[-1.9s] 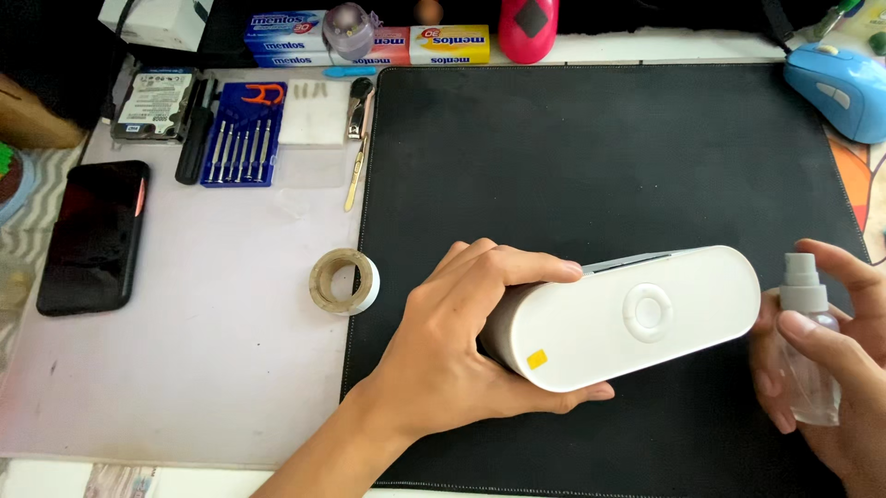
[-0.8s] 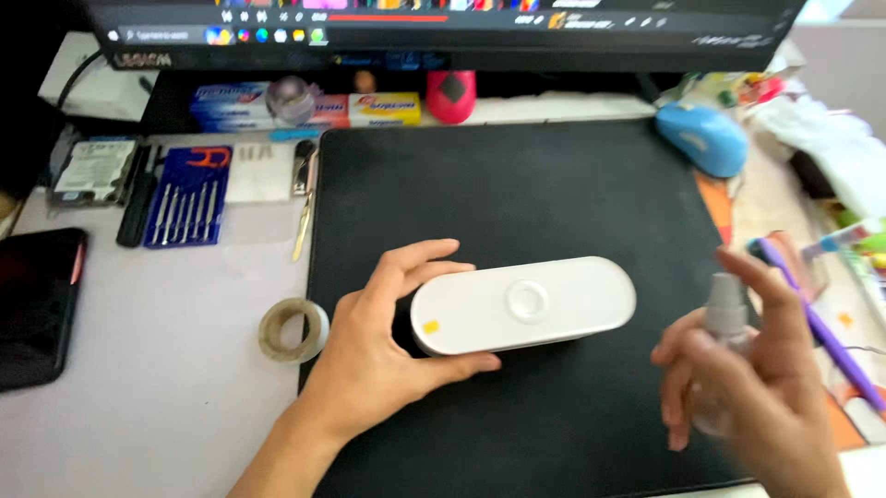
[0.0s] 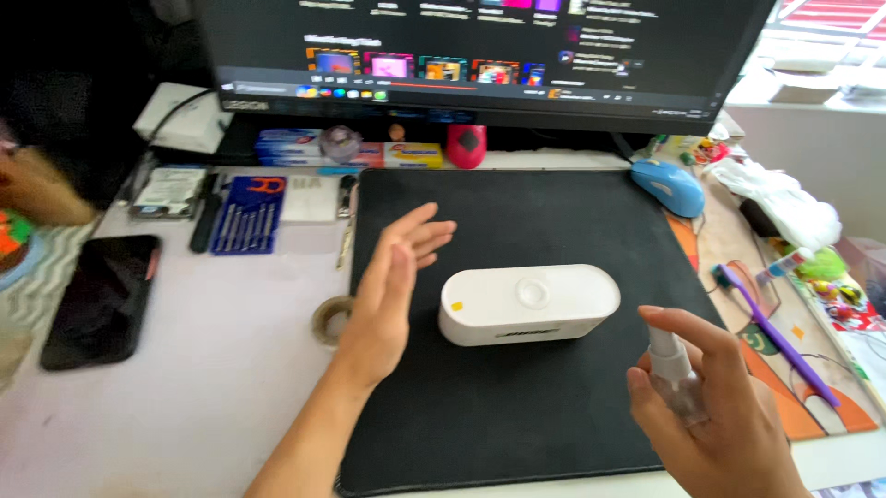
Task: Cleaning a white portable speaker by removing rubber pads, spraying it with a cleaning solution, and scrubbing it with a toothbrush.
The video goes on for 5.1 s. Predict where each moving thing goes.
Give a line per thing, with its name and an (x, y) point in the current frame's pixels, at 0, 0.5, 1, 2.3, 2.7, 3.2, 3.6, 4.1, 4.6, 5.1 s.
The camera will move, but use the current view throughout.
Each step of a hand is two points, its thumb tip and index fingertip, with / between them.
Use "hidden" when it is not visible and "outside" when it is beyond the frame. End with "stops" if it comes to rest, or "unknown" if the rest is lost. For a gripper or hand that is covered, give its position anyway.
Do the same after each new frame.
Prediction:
white portable speaker: (529, 303) (529, 303) (529, 303) (541, 310) (565, 352) (548, 361) stops
small clear spray bottle: (676, 376) (709, 344) (578, 404) (730, 222) stops
purple toothbrush: (777, 336) (777, 336) (777, 336) (768, 312) (762, 321) (664, 346) (670, 334) (670, 329) (628, 357) (622, 325)
left hand: (402, 249)/(430, 209) (409, 264)/(449, 219) (423, 270)/(460, 225) (518, 358)/(498, 291) (580, 414)/(515, 351) (560, 430)/(495, 378) stops
right hand: (636, 382)/(648, 312) (673, 367)/(683, 304) (559, 411)/(566, 357) (744, 331)/(755, 298) (757, 336)/(772, 327) (681, 377)/(679, 359) (684, 349)/(686, 346) (668, 361)/(674, 360) (635, 375)/(621, 360) (638, 331)/(632, 330)

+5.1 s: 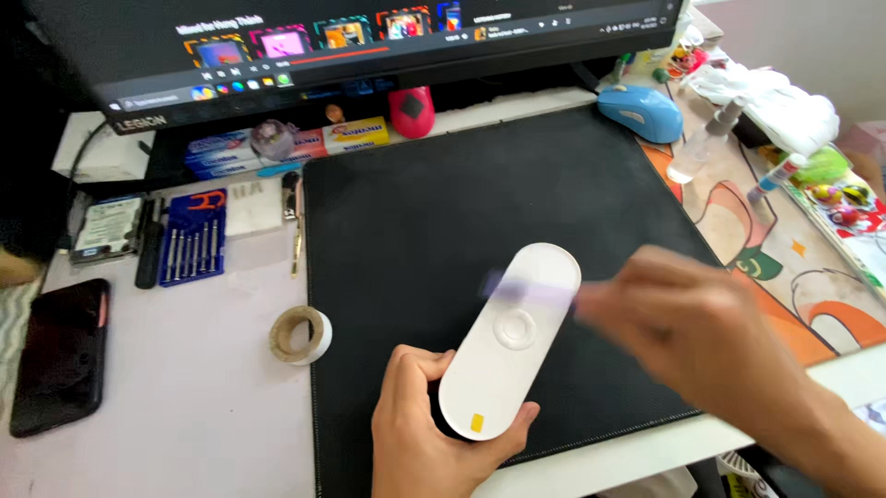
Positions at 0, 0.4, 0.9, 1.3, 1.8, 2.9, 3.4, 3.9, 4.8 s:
purple toothbrush: (574, 295) (537, 378) (533, 424) (535, 383) (529, 400) (607, 338) (618, 266) (524, 350) (520, 325)
right hand: (597, 295)/(590, 295) (554, 405)/(542, 397) (568, 389)/(558, 380) (555, 423)/(545, 422) (549, 437)/(538, 423) (626, 392)/(603, 371) (623, 304)/(615, 298) (539, 360)/(541, 357) (539, 345)/(537, 349)

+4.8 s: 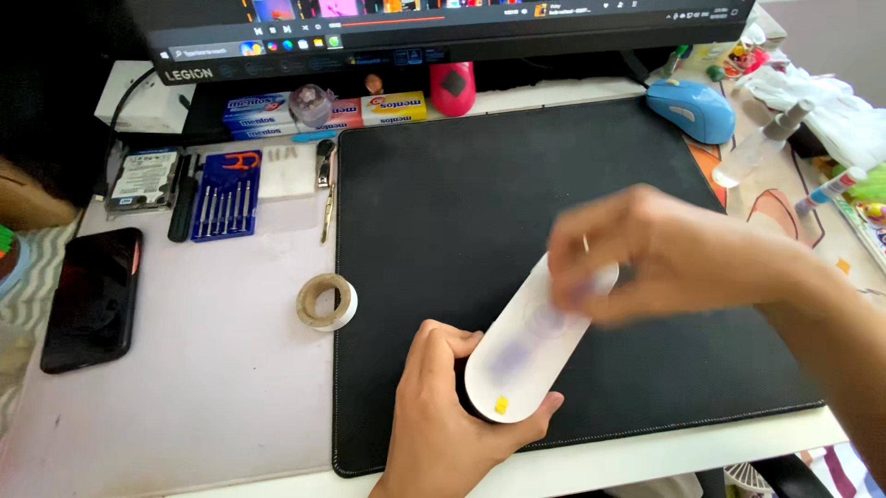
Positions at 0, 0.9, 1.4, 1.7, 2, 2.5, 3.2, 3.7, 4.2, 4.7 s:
white portable speaker: (536, 338) (532, 323) (526, 322) (524, 322) (525, 321) (523, 323) (549, 387) (571, 420) (562, 369) (555, 353)
purple toothbrush: (561, 314) (607, 319) (579, 276) (602, 289) (620, 267) (678, 288) (755, 348) (704, 339) (673, 317) (666, 308)
left hand: (553, 405)/(481, 356) (531, 392)/(466, 347) (488, 388)/(468, 307) (491, 388)/(469, 309) (493, 388)/(468, 306) (477, 358)/(464, 305) (512, 459)/(464, 332) (509, 462)/(504, 380) (463, 400)/(500, 347) (517, 436)/(466, 297)
right hand: (579, 335)/(576, 339) (615, 308)/(616, 318) (604, 300)/(595, 310) (617, 294)/(612, 294) (641, 294)/(632, 293) (697, 312)/(679, 305) (761, 366)/(749, 331) (738, 360)/(709, 334) (643, 402)/(632, 317) (632, 376)/(626, 298)

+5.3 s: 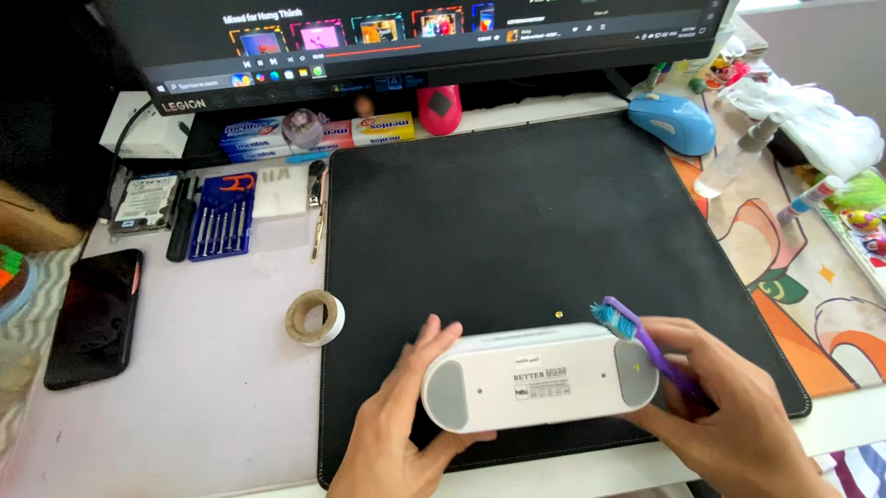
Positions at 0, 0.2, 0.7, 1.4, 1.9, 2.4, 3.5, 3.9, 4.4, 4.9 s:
white portable speaker: (540, 378) (530, 347) (497, 339) (502, 357) stops
purple toothbrush: (651, 349) (622, 341) (592, 293) (422, 347) (511, 294) (542, 301) (582, 334) (631, 288) (596, 263) (577, 273)
left hand: (496, 432)/(456, 329) (491, 415)/(447, 305) (509, 412)/(380, 314) (512, 435)/(421, 342) (510, 435)/(443, 354) (516, 436)/(445, 353) (514, 436)/(446, 351) (516, 440)/(446, 350) (519, 439)/(446, 347) (527, 438)/(429, 351)
right hand: (610, 405)/(618, 338) (625, 352)/(615, 301) (599, 308)/(579, 267) (549, 369)/(544, 366) (583, 288)/(601, 301) (597, 304)/(608, 301) (623, 356)/(621, 339) (636, 312)/(638, 306) (598, 278)/(594, 281) (588, 289)/(592, 293)

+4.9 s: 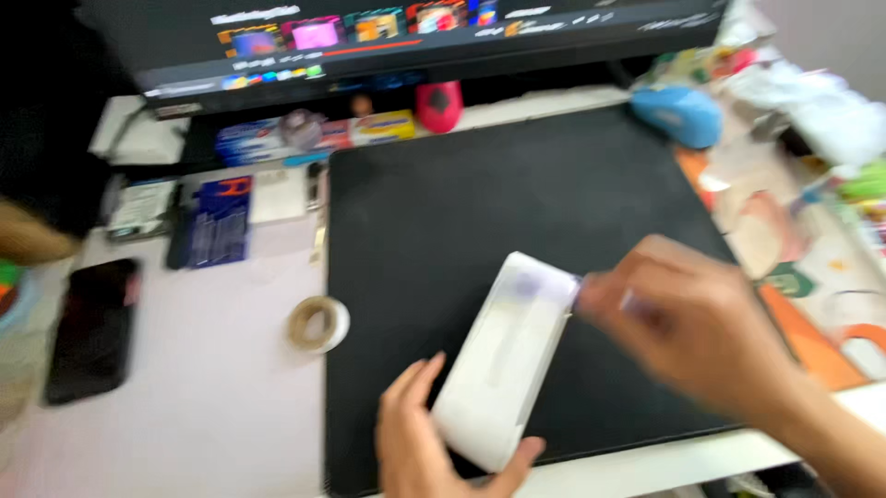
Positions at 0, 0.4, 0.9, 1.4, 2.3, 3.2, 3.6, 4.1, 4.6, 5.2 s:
white portable speaker: (504, 361) (466, 332) (456, 329) (533, 327) (548, 283) (544, 289) (547, 328) (524, 341) (526, 339) (517, 344)
small clear spray bottle: (734, 155) (734, 155) (770, 123) (687, 354) (721, 326) (743, 290) (567, 384) (750, 144) (729, 141) (729, 141)
purple toothbrush: (588, 293) (688, 276) (679, 294) (679, 294) (679, 294) (679, 294) (679, 294) (679, 294) (679, 294) (495, 423)
left hand: (533, 443)/(431, 356) (504, 382)/(424, 307) (524, 362)/(428, 255) (586, 358)/(544, 266) (628, 331)/(621, 239) (510, 364)/(515, 250) (526, 420)/(477, 291) (544, 444)/(444, 316) (514, 428)/(434, 366) (504, 437)/(430, 383)
right hand: (594, 290)/(597, 294) (665, 283)/(666, 279) (725, 144)/(793, 88) (647, 369)/(659, 286) (691, 350)/(667, 277) (719, 329)/(676, 269) (580, 411)/(528, 367) (725, 161)/(760, 92) (745, 163)/(795, 126) (556, 399)/(571, 431)

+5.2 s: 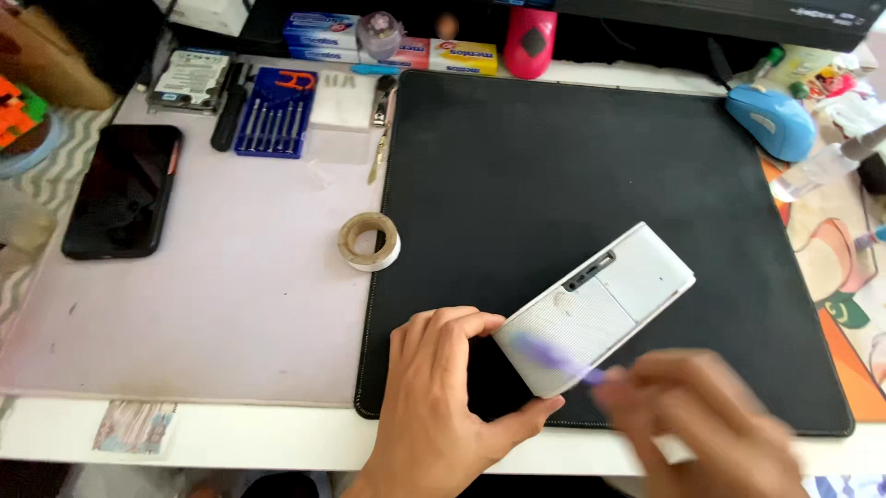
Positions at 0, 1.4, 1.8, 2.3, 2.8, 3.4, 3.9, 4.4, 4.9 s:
white portable speaker: (594, 308) (592, 310) (592, 310) (591, 309) (590, 310) (588, 309) (556, 314) (579, 299) (572, 309)
purple toothbrush: (592, 375) (704, 280) (710, 282) (657, 388) (761, 309) (776, 324) (812, 298) (844, 312) (810, 295)
left hand: (561, 396)/(496, 327) (561, 395)/(494, 323) (561, 393)/(495, 323) (563, 396)/(497, 322) (559, 396)/(496, 322) (560, 398)/(498, 323) (453, 328)/(479, 304) (647, 341)/(585, 254) (650, 331)/(588, 267)
right hand: (623, 372)/(631, 405) (685, 308)/(687, 309) (698, 309)/(701, 301) (630, 390)/(646, 392) (725, 359)/(692, 352) (719, 375)/(697, 361) (753, 311)/(746, 313) (737, 340)/(739, 338) (706, 357)/(725, 349)

